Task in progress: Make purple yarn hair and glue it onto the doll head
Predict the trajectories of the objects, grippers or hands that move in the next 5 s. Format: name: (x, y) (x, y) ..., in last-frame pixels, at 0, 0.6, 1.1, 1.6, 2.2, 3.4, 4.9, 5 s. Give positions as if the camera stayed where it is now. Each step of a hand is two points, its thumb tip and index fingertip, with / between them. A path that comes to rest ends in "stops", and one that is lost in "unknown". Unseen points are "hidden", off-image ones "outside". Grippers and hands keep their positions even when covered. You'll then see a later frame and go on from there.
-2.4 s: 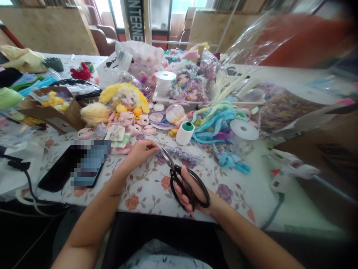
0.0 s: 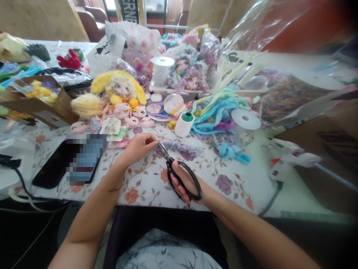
left hand: (157, 143)/(155, 147) (149, 137)/(146, 139) (138, 135)/(142, 134) (152, 141)/(153, 142) (154, 144)/(154, 140) (154, 144)/(152, 145) stops
right hand: (172, 157)/(173, 182) (177, 152)/(177, 177) (178, 154)/(175, 182) (174, 157)/(173, 185) (172, 157)/(169, 186) (168, 157)/(168, 186) stops

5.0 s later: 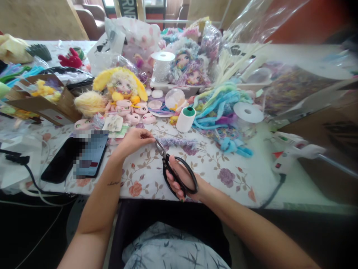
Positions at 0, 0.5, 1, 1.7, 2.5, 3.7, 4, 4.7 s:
black-handled scissors: (175, 170) (173, 170) (174, 169) (176, 169) (176, 166) (194, 170) (188, 174) (185, 179)
left hand: (157, 140)/(154, 142) (153, 139)/(153, 141) (152, 141)/(152, 142) (152, 141)/(152, 142) (150, 138)/(148, 140) (140, 131)/(144, 132) (146, 133)/(151, 132) (158, 143)/(161, 145)
right hand: (169, 153)/(170, 179) (168, 153)/(169, 179) (169, 152)/(169, 179) (169, 153)/(173, 178) (172, 150)/(173, 176) (192, 151)/(190, 178) (184, 157)/(183, 186) (177, 160)/(178, 190)

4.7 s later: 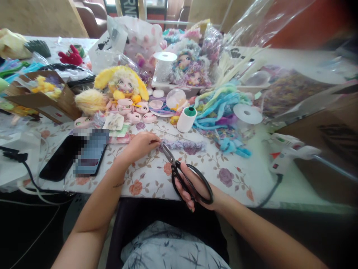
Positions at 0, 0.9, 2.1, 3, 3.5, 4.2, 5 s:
black-handled scissors: (186, 178) (185, 175) (180, 172) (182, 167) (181, 171) (178, 169) (178, 167)
right hand: (178, 159)/(179, 188) (179, 156)/(178, 185) (172, 156)/(169, 176) (177, 150)/(177, 176) (174, 154)/(176, 179) (174, 152)/(174, 180) (174, 150)/(175, 177)

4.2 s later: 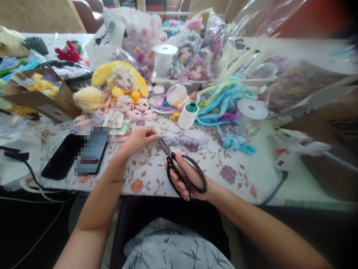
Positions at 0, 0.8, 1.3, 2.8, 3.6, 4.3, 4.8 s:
black-handled scissors: (180, 167) (179, 165) (180, 166) (183, 164) (184, 166) (181, 165) (192, 170)
fluffy purple yarn strip: (182, 141) (182, 141) (182, 141) (182, 141) (182, 141) (182, 141) (191, 145)
left hand: (158, 137)/(156, 140) (159, 137)/(156, 140) (156, 136)/(154, 139) (137, 131)/(143, 134) (128, 112)/(132, 114) (10, 62)/outside (172, 144)/(175, 136)
right hand: (175, 150)/(175, 179) (175, 148)/(176, 176) (176, 148)/(176, 176) (179, 146)/(177, 173) (179, 147)/(178, 174) (177, 149)/(175, 174) (196, 155)/(184, 176)

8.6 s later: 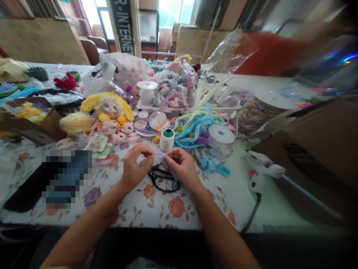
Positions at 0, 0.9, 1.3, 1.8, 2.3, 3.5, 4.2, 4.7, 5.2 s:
fluffy purple yarn strip: (159, 158) (160, 158) (159, 159) (160, 159) (161, 158) (163, 162) (164, 165) (166, 164) (168, 166)
left hand: (155, 155)/(156, 154) (158, 153)/(157, 155) (163, 160)/(162, 153) (160, 158)/(157, 155) (161, 161)/(159, 155) (163, 160)/(161, 161) (163, 160)/(160, 162) (158, 153)/(157, 157) (163, 163)/(160, 162)
right hand: (164, 157)/(168, 156) (164, 164)/(162, 156) (162, 164)/(163, 156) (163, 161)/(167, 155) (164, 158)/(166, 156) (165, 158)/(165, 161) (162, 162)/(164, 163) (163, 158)/(167, 158) (167, 154)/(170, 156)

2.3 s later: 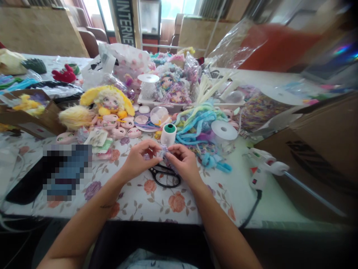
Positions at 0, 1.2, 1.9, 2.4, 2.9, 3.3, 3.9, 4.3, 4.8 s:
fluffy purple yarn strip: (163, 153) (165, 158) (165, 160) (168, 159) (170, 161) (166, 156) (168, 162) (168, 161) (161, 157)
left hand: (162, 156)/(161, 150) (164, 155)/(163, 157) (165, 155)/(162, 158) (160, 149)/(158, 152) (164, 158)/(162, 158) (164, 154)/(161, 153) (161, 151)/(160, 149) (164, 157)/(162, 154) (157, 148)/(155, 147)

